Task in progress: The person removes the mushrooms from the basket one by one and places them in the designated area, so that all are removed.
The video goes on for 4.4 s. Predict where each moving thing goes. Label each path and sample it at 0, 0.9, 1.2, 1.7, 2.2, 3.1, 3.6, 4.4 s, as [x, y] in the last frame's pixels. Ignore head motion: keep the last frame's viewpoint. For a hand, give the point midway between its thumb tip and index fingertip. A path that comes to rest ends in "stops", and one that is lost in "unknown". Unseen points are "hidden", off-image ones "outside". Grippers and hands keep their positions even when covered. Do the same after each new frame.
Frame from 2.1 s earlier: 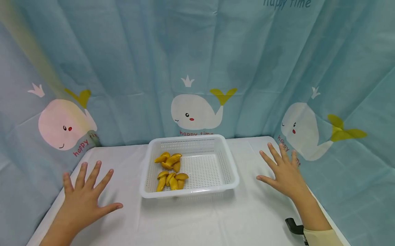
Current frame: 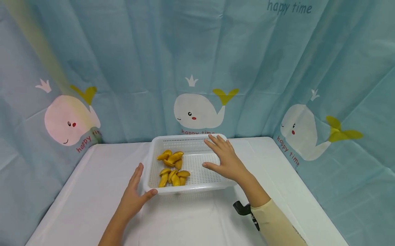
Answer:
yellow mushroom: [183, 177] [183, 177] [183, 177] [183, 177] [183, 177] [184, 176] [185, 172] [193, 165]

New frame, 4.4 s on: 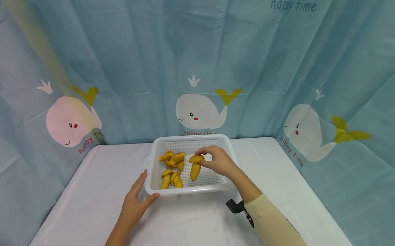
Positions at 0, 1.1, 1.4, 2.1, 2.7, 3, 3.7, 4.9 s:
yellow mushroom: [196, 167] [233, 149] [239, 150] [241, 150] [241, 153] stops
right hand: [193, 160] [231, 143] [237, 143] [239, 144] [239, 147] [238, 148] [238, 150] [239, 140]

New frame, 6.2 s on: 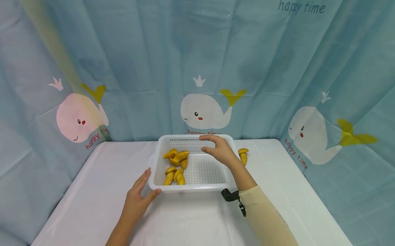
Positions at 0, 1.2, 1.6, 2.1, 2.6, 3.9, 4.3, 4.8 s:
yellow mushroom: [180, 177] [180, 177] [180, 177] [180, 177] [179, 177] [181, 170] [186, 165] [201, 170]
right hand: [196, 144] [174, 157] [174, 162] [173, 168] [174, 173] [177, 164] [184, 158] [199, 160]

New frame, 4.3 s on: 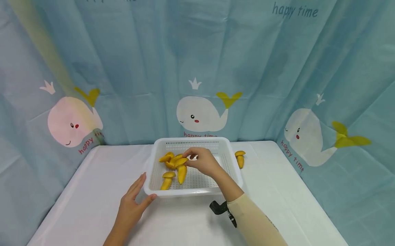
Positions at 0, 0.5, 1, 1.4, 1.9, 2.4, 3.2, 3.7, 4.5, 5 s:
yellow mushroom: [182, 169] [197, 174] [210, 175] [214, 176] [225, 168] [245, 158] [255, 154] [253, 156] stops
right hand: [180, 161] [196, 164] [210, 166] [213, 168] [225, 160] [247, 151] [256, 149] [254, 151] [254, 153] [255, 136]

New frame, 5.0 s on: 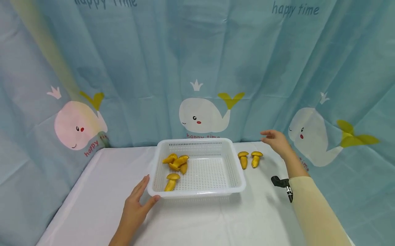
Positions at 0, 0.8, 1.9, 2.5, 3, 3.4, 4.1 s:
right hand: [258, 136] [211, 123] [162, 153] [166, 165] [167, 173] [168, 179] [167, 178]

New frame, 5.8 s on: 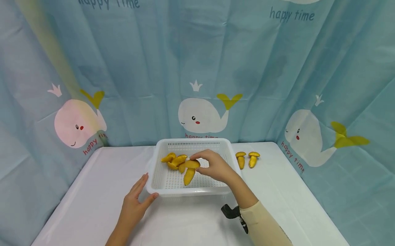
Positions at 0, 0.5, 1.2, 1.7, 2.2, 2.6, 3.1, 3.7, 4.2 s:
yellow mushroom: [190, 172] [206, 171] [226, 173] [237, 172] [239, 172] [259, 166] [270, 164] [273, 163] [272, 162]
right hand: [189, 166] [206, 165] [226, 166] [237, 166] [239, 165] [257, 159] [269, 157] stops

